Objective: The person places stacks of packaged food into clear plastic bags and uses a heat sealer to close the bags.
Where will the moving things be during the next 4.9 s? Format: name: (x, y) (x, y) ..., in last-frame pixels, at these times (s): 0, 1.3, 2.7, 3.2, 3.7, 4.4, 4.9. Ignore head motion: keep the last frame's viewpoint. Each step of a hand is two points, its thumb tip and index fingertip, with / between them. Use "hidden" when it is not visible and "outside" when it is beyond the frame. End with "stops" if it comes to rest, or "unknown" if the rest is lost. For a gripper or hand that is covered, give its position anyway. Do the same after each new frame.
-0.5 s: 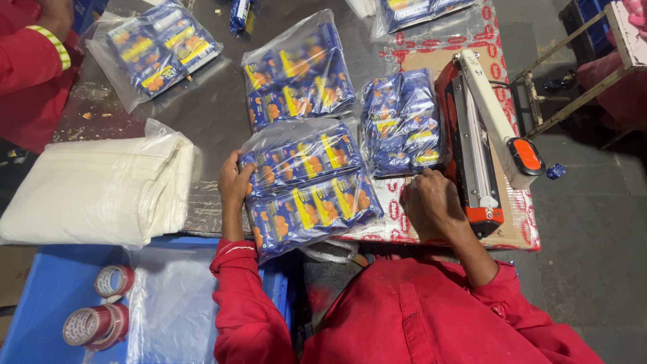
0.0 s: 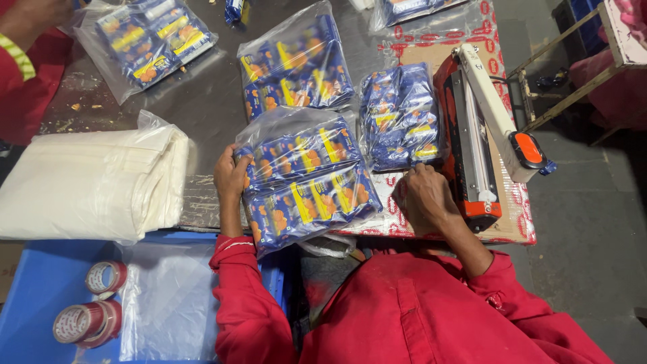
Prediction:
small white paper labels: hidden hidden hidden hidden (414, 174) (407, 195) (405, 186)
left hand: (250, 155)/(239, 145) (247, 156)/(240, 147) (234, 153)/(231, 152) (233, 152)/(230, 151) stops
right hand: (419, 181)/(419, 176) (421, 174)/(420, 176) (416, 184)/(411, 171) (420, 179)/(416, 168) (424, 177)/(416, 162) (407, 181)/(399, 171) (403, 173)/(406, 180)

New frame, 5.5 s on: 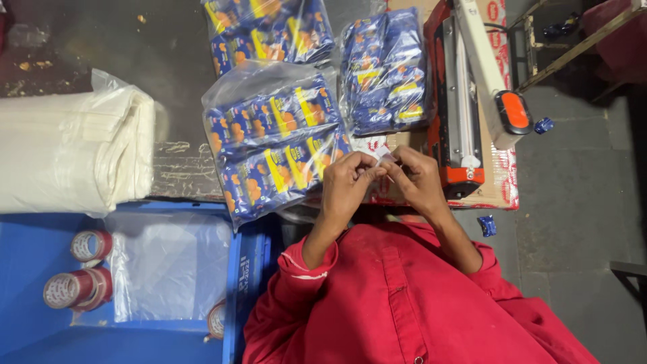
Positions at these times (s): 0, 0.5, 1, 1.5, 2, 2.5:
small white paper labels: (385, 160) (399, 155) (388, 150) (389, 143) (397, 146) (397, 146)
left hand: (383, 167)/(375, 163) (387, 161)/(389, 156) (384, 154)/(383, 152) (355, 151)/(362, 143) (396, 175)/(389, 129) (383, 115)/(392, 105)
right hand: (386, 163)/(388, 164) (395, 162)/(399, 152) (403, 148)/(407, 150) (387, 150)/(400, 123) (403, 160)/(406, 158) (410, 190)/(406, 179)

